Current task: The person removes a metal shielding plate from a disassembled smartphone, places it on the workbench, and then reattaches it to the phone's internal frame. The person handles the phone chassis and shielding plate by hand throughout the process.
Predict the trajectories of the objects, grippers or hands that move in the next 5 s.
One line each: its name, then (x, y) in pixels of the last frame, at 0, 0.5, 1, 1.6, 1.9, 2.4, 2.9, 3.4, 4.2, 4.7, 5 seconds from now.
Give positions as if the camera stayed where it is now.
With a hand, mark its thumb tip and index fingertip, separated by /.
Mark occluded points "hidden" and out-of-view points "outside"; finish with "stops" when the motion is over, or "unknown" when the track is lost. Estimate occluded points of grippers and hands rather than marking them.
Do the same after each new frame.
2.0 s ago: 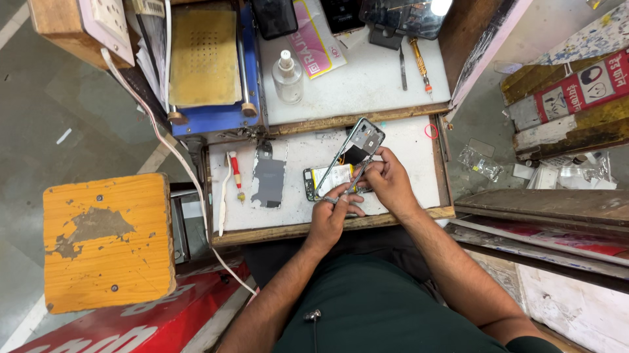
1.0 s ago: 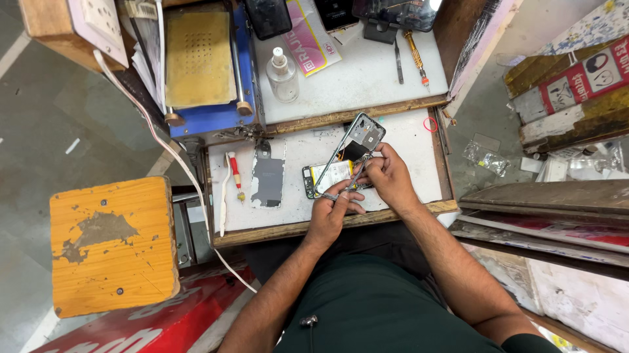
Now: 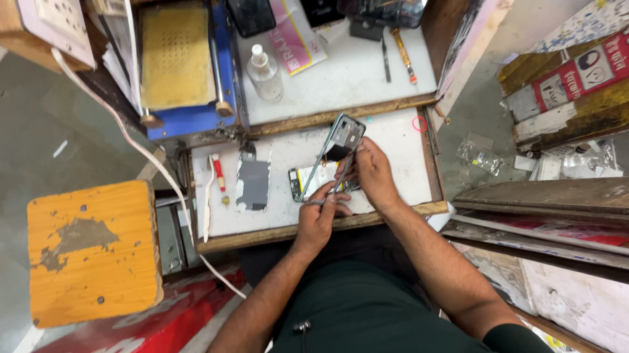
right hand: (362, 148)/(345, 151) (351, 163)/(343, 145) (358, 151)/(345, 146) (365, 151)/(353, 153) (354, 156)/(345, 143) (361, 158)/(351, 148) (360, 155)/(351, 147) (364, 151)/(350, 147) (361, 162)/(351, 146) stops

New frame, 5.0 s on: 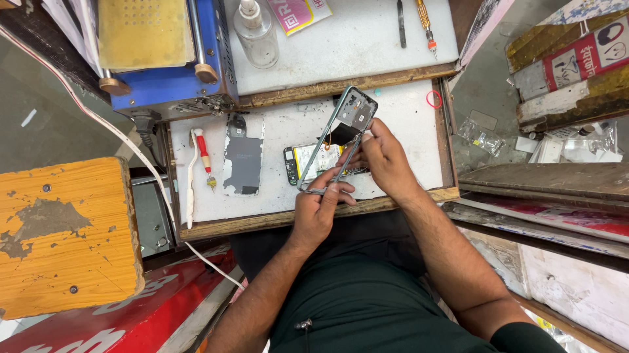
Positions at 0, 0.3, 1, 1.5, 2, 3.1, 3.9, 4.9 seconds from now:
right hand: (367, 136)/(350, 126) (363, 139)/(350, 131) (372, 142)/(378, 101) (372, 143)/(379, 101) (374, 142)/(379, 102) (374, 139)/(380, 103) (376, 141)/(382, 105) (381, 126)/(377, 103)

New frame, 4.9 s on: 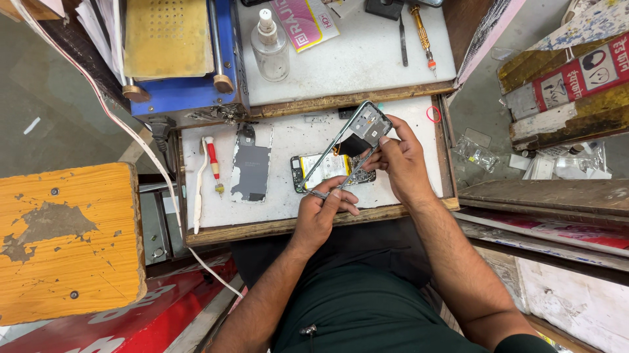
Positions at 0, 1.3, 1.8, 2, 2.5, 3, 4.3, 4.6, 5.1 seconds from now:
teal-edged phone midframe with metal shielding plate: (347, 151) (345, 150) (343, 151) (339, 146) (344, 147) (373, 135) (346, 154) (310, 165) (305, 171)
left hand: (337, 191)/(347, 180) (334, 191)/(347, 180) (332, 189)/(344, 178) (332, 189)/(343, 177) (336, 191)/(348, 181) (326, 186)/(336, 174) (324, 208)/(323, 161) (338, 174)/(336, 157) (333, 179)/(336, 177)
right hand: (382, 139)/(379, 117) (375, 148)/(367, 141) (352, 170)/(357, 138) (363, 165)/(357, 147) (363, 166)/(355, 163) (388, 153)/(379, 154) (381, 141)/(379, 124) (351, 160)/(349, 141) (351, 164)/(343, 150)

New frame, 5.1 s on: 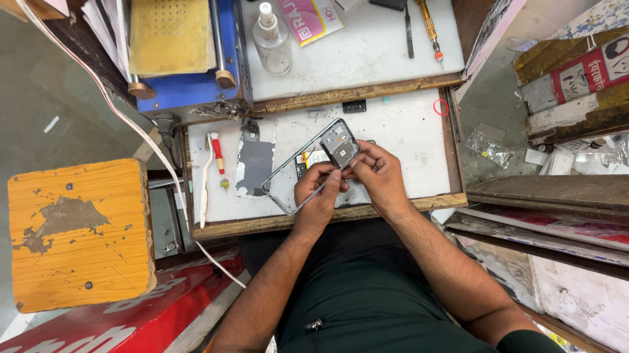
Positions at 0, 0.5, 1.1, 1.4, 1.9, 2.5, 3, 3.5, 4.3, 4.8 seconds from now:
teal-edged phone midframe with metal shielding plate: (311, 167) (323, 163) (302, 168) (304, 170) (303, 170) (299, 175) stops
right hand: (357, 159)/(349, 145) (356, 160)/(347, 157) (347, 166)/(335, 160) (348, 163)/(335, 159) (347, 166)/(336, 159) (341, 161)/(330, 150) (342, 161)/(330, 149) (346, 154)/(331, 147) (344, 160)/(329, 152) (351, 151)/(335, 152)

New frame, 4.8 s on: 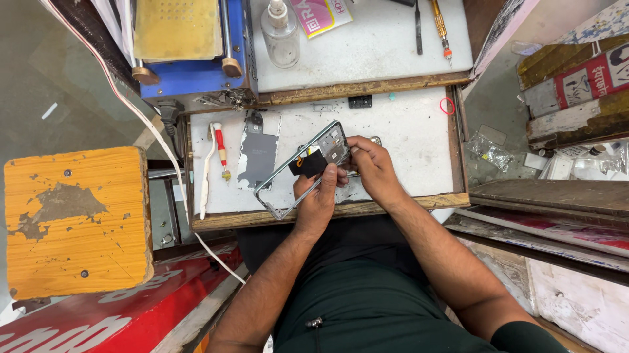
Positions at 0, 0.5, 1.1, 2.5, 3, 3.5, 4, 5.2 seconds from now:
teal-edged phone midframe with metal shielding plate: (303, 170) (326, 181) (314, 171) (312, 171) (321, 176) (309, 171) (298, 165) (302, 166)
left hand: (332, 168)/(340, 168) (344, 175)/(347, 169) (338, 167)/(343, 170) (344, 173)/(352, 182) (345, 173)/(348, 174) (337, 168)/(343, 176) (329, 169)/(337, 177) (339, 175)/(348, 178)
right hand: (354, 148)/(337, 147) (353, 158)/(350, 162) (377, 170)/(375, 175) (359, 160)/(362, 162) (357, 161)/(363, 163) (362, 171)/(364, 172) (356, 205)/(358, 192) (354, 162)/(348, 166)

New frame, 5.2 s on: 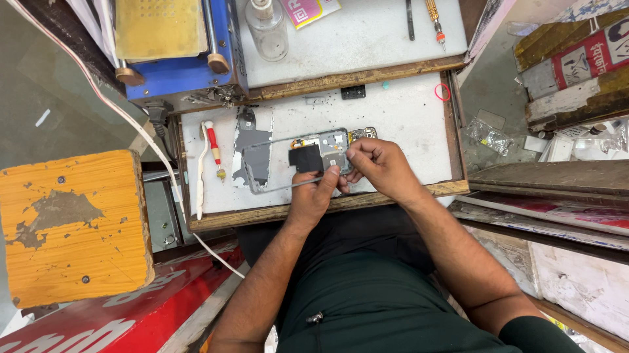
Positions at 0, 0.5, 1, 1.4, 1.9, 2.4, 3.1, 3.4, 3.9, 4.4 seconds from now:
teal-edged phone midframe with metal shielding plate: (298, 161) (299, 161) (300, 163) (302, 163) (303, 163) (303, 162) (312, 171) (315, 174) (311, 168) (304, 165)
left hand: (336, 169)/(345, 171) (337, 170)/(345, 175) (340, 172)/(347, 177) (340, 172)/(347, 177) (340, 171)/(348, 177) (340, 171)/(348, 177) (348, 173)/(352, 176) (351, 176)/(352, 177) (348, 173)/(351, 173) (343, 171)/(350, 172)
right hand: (350, 154)/(345, 159) (351, 157)/(346, 162) (353, 158)/(349, 167) (354, 164)/(350, 167) (357, 170)/(352, 168) (356, 162)/(354, 169) (361, 173)/(355, 170) (363, 162)/(358, 171) (361, 163)/(353, 165) (358, 166)/(350, 159)

